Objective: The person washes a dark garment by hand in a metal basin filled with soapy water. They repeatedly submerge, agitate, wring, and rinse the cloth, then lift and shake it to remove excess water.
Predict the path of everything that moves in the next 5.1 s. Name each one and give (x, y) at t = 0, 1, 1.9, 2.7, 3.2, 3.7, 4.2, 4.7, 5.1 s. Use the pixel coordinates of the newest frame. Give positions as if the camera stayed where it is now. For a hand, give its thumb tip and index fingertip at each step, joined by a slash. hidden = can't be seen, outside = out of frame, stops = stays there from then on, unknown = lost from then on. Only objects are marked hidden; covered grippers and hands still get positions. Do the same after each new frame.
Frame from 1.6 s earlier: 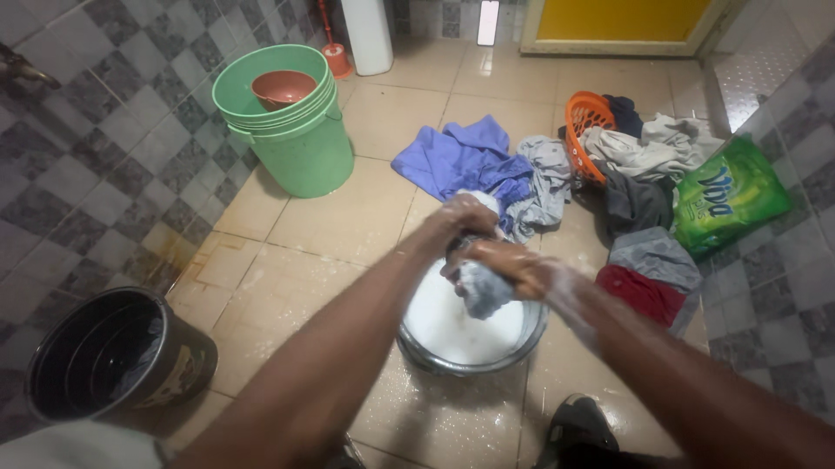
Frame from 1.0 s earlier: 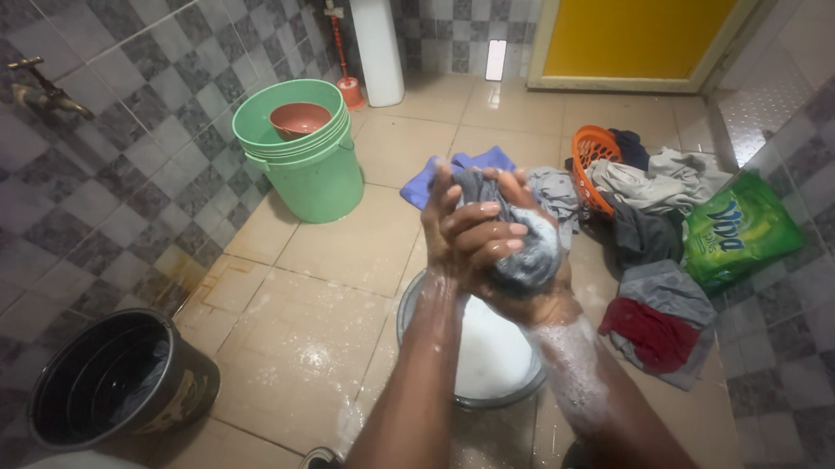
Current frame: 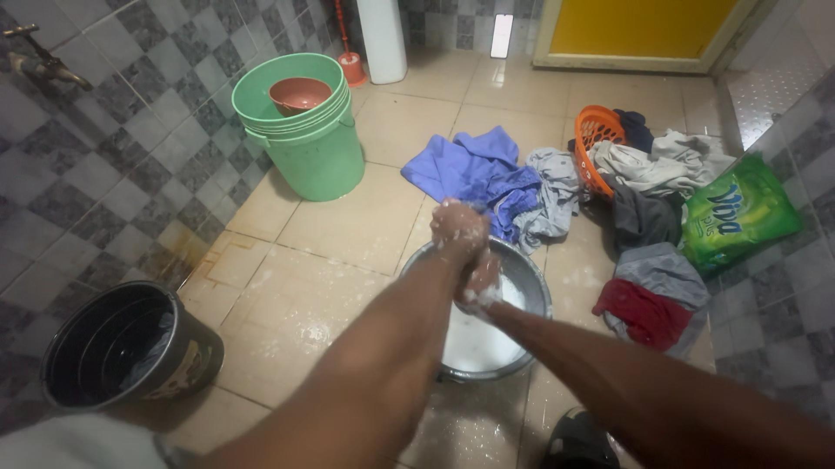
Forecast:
black and light-grey garment: (470, 264) (439, 141) (305, 34) (351, 54) (235, 100) (364, 105) (376, 43) outside outside
left hand: (489, 216)/(465, 213) (422, 121)/(424, 132) outside unknown
right hand: (443, 268)/(447, 266) (493, 98)/(475, 130) outside (283, 30)/(281, 60) outside unknown

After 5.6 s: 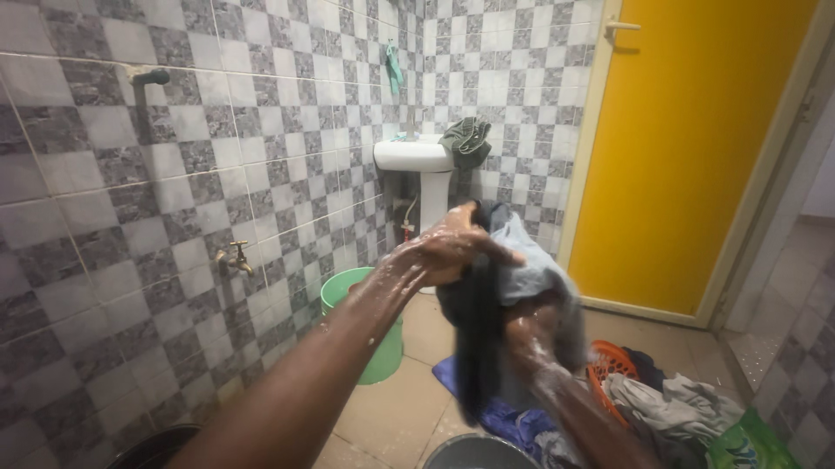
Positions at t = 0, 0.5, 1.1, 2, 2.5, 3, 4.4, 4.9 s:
black and light-grey garment: (502, 293) (463, 325) (402, 330) (261, 294) (182, 359) outside stops
left hand: (516, 262)/(480, 218) (478, 285)/(426, 243) (367, 303)/(372, 294) (232, 197)/(217, 184) (138, 299)/(113, 300) (223, 371)/(210, 371) (642, 468)/(629, 458) (663, 438)/(646, 427)
right hand: (497, 291)/(496, 290) (468, 299)/(451, 305) (390, 292)/(369, 308) (263, 300)/(284, 319) (178, 315)/(193, 330) (249, 367)/(250, 360) outside (793, 418)/(800, 430)

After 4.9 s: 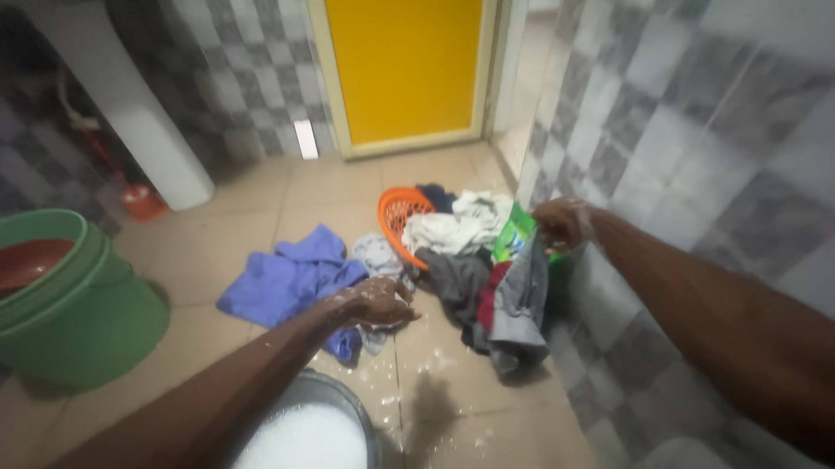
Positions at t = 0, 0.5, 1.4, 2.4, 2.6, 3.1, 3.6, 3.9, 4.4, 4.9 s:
grey boxer shorts: (522, 297) (492, 129) hidden outside outside outside (74, 420) (181, 420) outside outside
red garment: (492, 300) (460, 318) stops
left hand: (418, 315)/(405, 301) (394, 197)/(377, 198) unknown
right hand: (529, 212)/(536, 223) outside unknown

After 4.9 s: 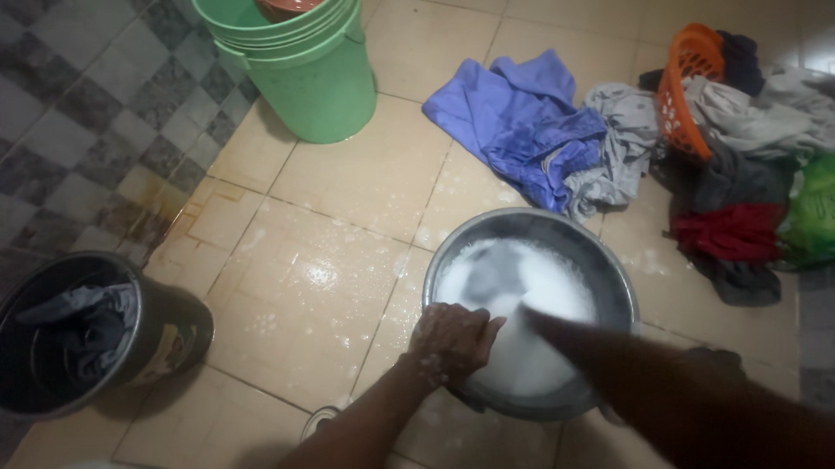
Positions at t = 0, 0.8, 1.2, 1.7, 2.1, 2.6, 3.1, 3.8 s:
grey boxer shorts: (496, 279) (523, 281) (532, 295) (526, 317) (521, 328) (527, 298) (540, 304) (533, 315)
left hand: (498, 322)/(481, 335) (502, 310)/(486, 329) (502, 316)/(484, 331) (510, 306)/(501, 302) (519, 290)/(529, 312) (536, 289)/(531, 298) (536, 289)/(525, 285) (520, 287)/(533, 312)
right hand: (489, 301)/(483, 299) (491, 295)/(487, 296) (514, 300)/(512, 304) (530, 304)/(526, 309) (517, 315)/(507, 318) (522, 289)/(512, 298) (550, 245)/(536, 258) (510, 306)/(502, 324)

